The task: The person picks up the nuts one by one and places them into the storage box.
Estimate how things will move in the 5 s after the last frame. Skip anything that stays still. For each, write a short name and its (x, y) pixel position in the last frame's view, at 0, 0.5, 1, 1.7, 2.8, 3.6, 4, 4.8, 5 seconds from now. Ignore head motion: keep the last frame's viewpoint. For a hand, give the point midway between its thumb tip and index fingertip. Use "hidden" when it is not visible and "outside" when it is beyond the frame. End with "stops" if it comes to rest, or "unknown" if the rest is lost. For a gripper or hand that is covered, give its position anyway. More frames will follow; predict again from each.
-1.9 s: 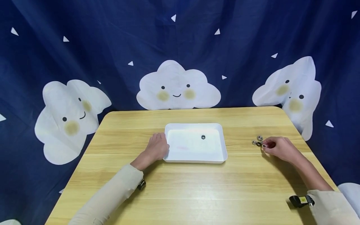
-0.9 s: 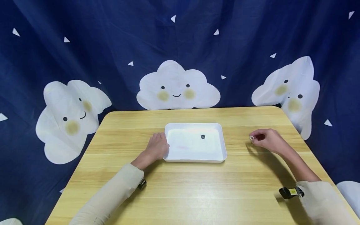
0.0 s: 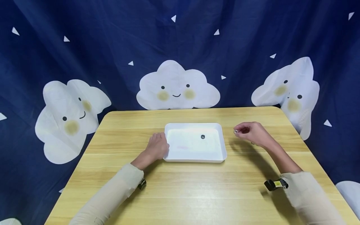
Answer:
silver hex nut: (236, 131) (230, 130) (223, 131) (214, 132) (206, 141) (205, 145) stops
right hand: (235, 133) (228, 132) (222, 133) (214, 134) (206, 144) stops

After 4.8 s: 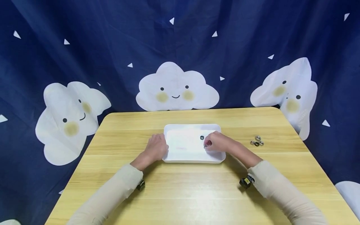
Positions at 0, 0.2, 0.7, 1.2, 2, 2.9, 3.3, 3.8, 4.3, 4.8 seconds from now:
right hand: (205, 148) (206, 146) (209, 141) (215, 141) (224, 140) (237, 141) (241, 142) (244, 142) (247, 142) (252, 144)

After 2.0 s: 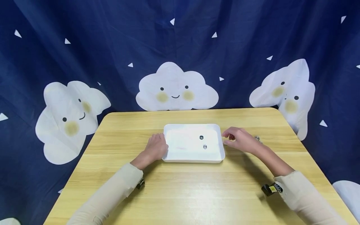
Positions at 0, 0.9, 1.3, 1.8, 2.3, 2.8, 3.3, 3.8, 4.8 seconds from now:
right hand: (224, 140) (236, 141) (240, 142) (243, 142) (246, 142) (251, 143) (253, 144) (257, 145) (259, 144)

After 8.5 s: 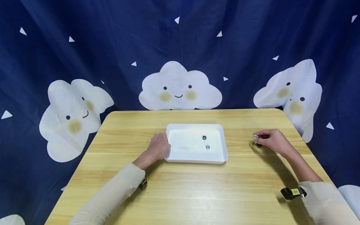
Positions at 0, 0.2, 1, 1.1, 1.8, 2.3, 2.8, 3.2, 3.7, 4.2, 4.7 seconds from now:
silver hex nut: (255, 137) (253, 136) (246, 135) (245, 135) (238, 134) (234, 133) (231, 134) (228, 132) (225, 132) (222, 133) (218, 134)
right hand: (254, 138) (252, 136) (245, 136) (244, 136) (237, 135) (233, 134) (231, 135) (227, 134) (224, 133) (221, 134) (218, 136)

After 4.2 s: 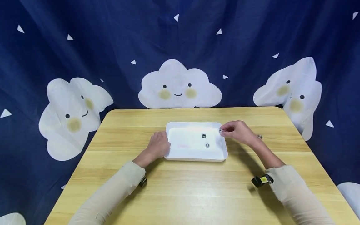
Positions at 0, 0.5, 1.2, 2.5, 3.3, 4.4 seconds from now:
silver hex nut: (221, 131) (217, 133) (212, 135) (209, 140) stops
right hand: (221, 132) (217, 134) (211, 137) (208, 142) (209, 142) (216, 133)

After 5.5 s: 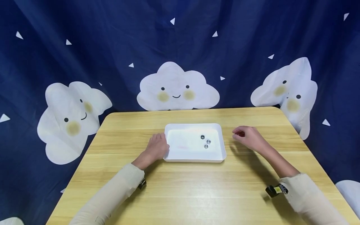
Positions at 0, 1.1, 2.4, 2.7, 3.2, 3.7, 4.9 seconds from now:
silver hex nut: hidden hidden (253, 142) (252, 142) (251, 142) (249, 137) (238, 129)
right hand: (233, 134) (249, 138) (251, 142) (250, 143) (250, 144) (247, 138) (236, 130)

